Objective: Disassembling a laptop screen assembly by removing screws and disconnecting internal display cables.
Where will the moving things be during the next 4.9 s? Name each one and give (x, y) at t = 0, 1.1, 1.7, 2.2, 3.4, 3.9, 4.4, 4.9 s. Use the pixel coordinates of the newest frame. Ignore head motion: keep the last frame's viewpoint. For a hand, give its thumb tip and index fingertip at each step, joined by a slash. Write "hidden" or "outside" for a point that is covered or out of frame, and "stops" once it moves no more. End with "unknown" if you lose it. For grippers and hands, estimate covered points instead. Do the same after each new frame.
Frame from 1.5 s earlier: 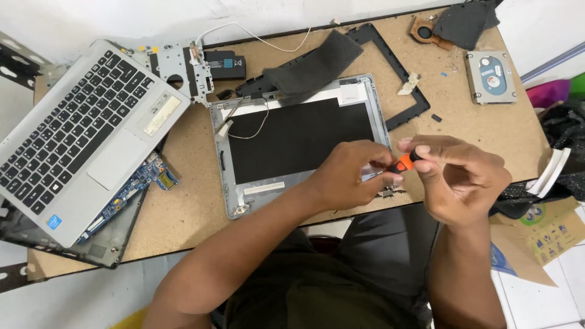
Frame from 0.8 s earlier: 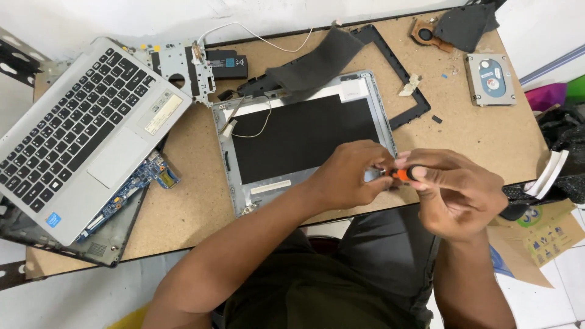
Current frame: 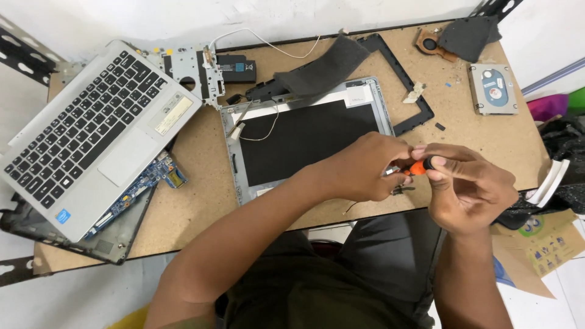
orange and black screwdriver: (415, 168) (415, 170) (410, 170) (411, 171) (421, 171) (479, 123) (429, 160) (424, 163)
left hand: (412, 182)/(391, 174) (412, 185)/(407, 172) (403, 182)/(398, 177) (417, 193)/(407, 173) (413, 190)/(402, 181) (391, 177)/(400, 167) (386, 197)/(391, 171) (379, 188)/(388, 174)
right hand: (430, 168)/(434, 169) (428, 172)/(435, 168) (423, 176)/(429, 175) (423, 174)/(429, 169) (428, 166)/(431, 162) (535, 109)/(541, 110) (465, 149)/(473, 148) (462, 152)/(470, 151)

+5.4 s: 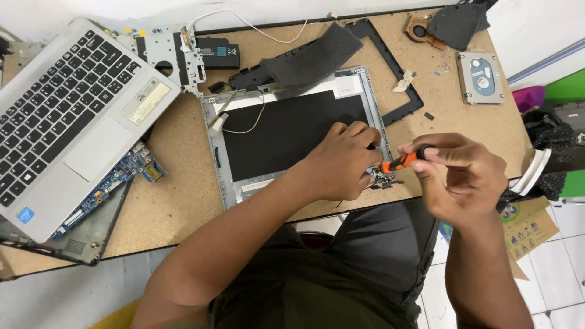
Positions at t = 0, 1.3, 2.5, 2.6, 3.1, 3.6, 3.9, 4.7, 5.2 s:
orange and black screwdriver: (402, 162) (408, 165) (450, 108) (447, 106) (448, 122) (441, 145) (445, 143) (463, 149) (469, 151)
left hand: (369, 180)/(375, 166) (398, 178)/(382, 173) (382, 151)/(381, 154) (382, 152)/(382, 154) (382, 149)/(388, 128) (381, 159)/(391, 147) (384, 158)/(387, 156) (397, 165)/(394, 162) (400, 163)/(398, 164)
right hand: (412, 163)/(430, 156) (414, 165)/(433, 165) (480, 90)/(499, 97) (473, 91)/(492, 95) (490, 106)/(511, 110) (487, 133)/(513, 136) (494, 132)/(518, 134) (526, 137)/(553, 146) (537, 148)/(563, 153)

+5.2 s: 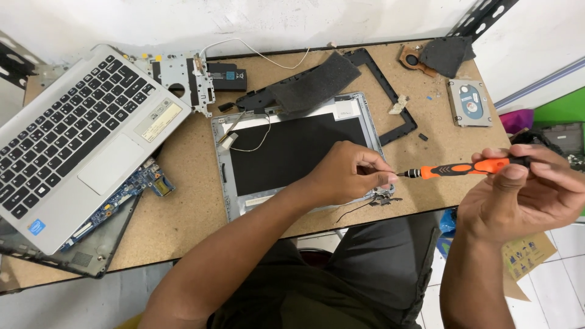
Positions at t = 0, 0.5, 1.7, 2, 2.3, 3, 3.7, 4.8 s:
orange and black screwdriver: (459, 169) (466, 167) (435, 149) (438, 153) (449, 160) (421, 166) (420, 166) (427, 170)
left hand: (396, 179)/(395, 180) (397, 169)/(397, 174) (378, 140)/(383, 143) (378, 142)/(385, 148) (383, 168)/(391, 170) (375, 141)/(351, 164) (378, 181)/(376, 182) (381, 185)/(384, 184)
right hand: (518, 166)/(542, 171) (527, 172)/(553, 178) (460, 160)/(476, 136) (435, 161)/(469, 131) (440, 159)/(462, 136) (408, 162)/(422, 140) (406, 163)/(419, 142) (416, 166)/(428, 148)

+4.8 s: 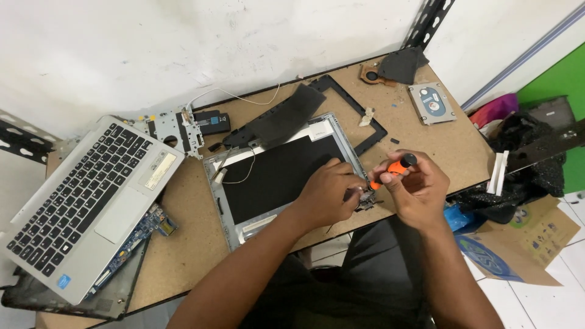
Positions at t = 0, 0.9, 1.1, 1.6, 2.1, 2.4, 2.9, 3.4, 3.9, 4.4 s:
orange and black screwdriver: (391, 172) (402, 166) (407, 165) (417, 169) (423, 174) (425, 175) (428, 177) (428, 176) (427, 178) (424, 179)
left hand: (360, 192)/(363, 191) (361, 194)/(368, 187) (366, 193)/(369, 188) (370, 191)/(376, 185) (370, 190)/(374, 194) (373, 184)/(371, 197) (370, 181)/(376, 193) (371, 181)/(375, 196) (372, 181)/(374, 200) (371, 182)/(373, 201)
right hand: (381, 170)/(388, 153) (404, 158)/(417, 141) (409, 159)/(423, 142) (422, 162)/(437, 145) (430, 167)/(446, 154) (429, 175)/(445, 162) (435, 177)/(452, 164) (435, 176)/(451, 163) (432, 180)/(447, 164) (421, 180)/(433, 166)

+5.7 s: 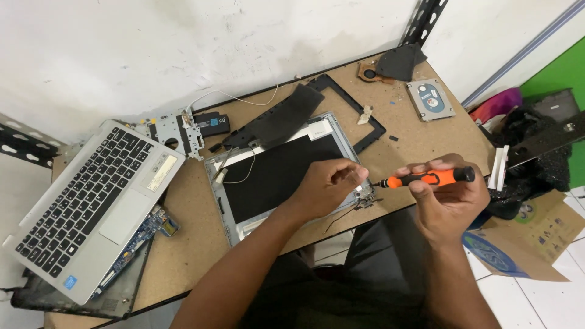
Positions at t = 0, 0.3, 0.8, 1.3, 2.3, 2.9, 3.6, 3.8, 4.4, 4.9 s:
orange and black screwdriver: (421, 179) (388, 178) (384, 176) (384, 176) (380, 176) (380, 179) (379, 183) (380, 182) (374, 181) (379, 178)
left hand: (360, 172)/(361, 174) (357, 183)/(358, 181) (356, 192)/(355, 183) (357, 193)/(354, 183) (370, 186)/(368, 189) (372, 192)/(365, 191) (375, 196)/(378, 189) (375, 194)/(376, 191) (384, 195)/(378, 184) (379, 190)/(373, 183)
right hand: (410, 179)/(436, 166) (367, 185)/(381, 167) (363, 180)/(375, 163) (363, 179)/(374, 162) (361, 181)/(368, 171) (363, 183)/(366, 173) (382, 186)/(387, 176) (383, 184)/(387, 175) (373, 180)/(377, 169) (387, 168)/(376, 163)

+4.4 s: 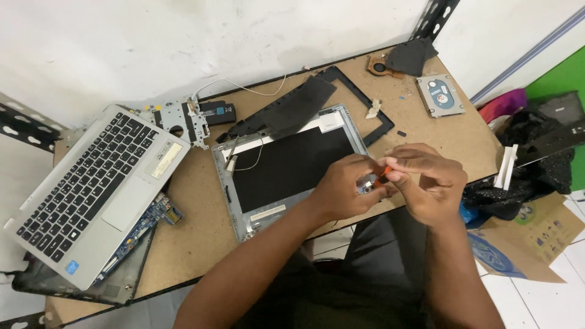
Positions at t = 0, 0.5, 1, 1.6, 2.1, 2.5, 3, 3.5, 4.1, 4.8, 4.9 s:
orange and black screwdriver: (384, 175) (390, 171) (390, 171) (379, 169) (378, 172) (374, 173) (372, 175) (376, 174) (379, 175) (372, 173) (373, 173)
laptop screen assembly: (293, 172) (295, 173) (291, 172) (284, 166) stops
left hand: (393, 189)/(387, 177) (388, 184)/(381, 177) (387, 184)/(378, 165) (383, 184)/(367, 166) (378, 186)/(366, 173) (379, 188)/(363, 171) (381, 187)/(373, 170) (377, 188)/(368, 171) (376, 190)/(368, 176) (377, 187)/(366, 175) (376, 186)/(364, 173)
right hand: (383, 173)/(388, 162) (399, 161)/(387, 156) (399, 162)/(386, 158) (387, 157)/(374, 157) (386, 161)/(374, 161) (379, 166)/(368, 166) (379, 169)/(367, 168) (384, 168)/(373, 166) (385, 171)/(374, 168) (379, 166)/(365, 164) (380, 167)/(367, 165)

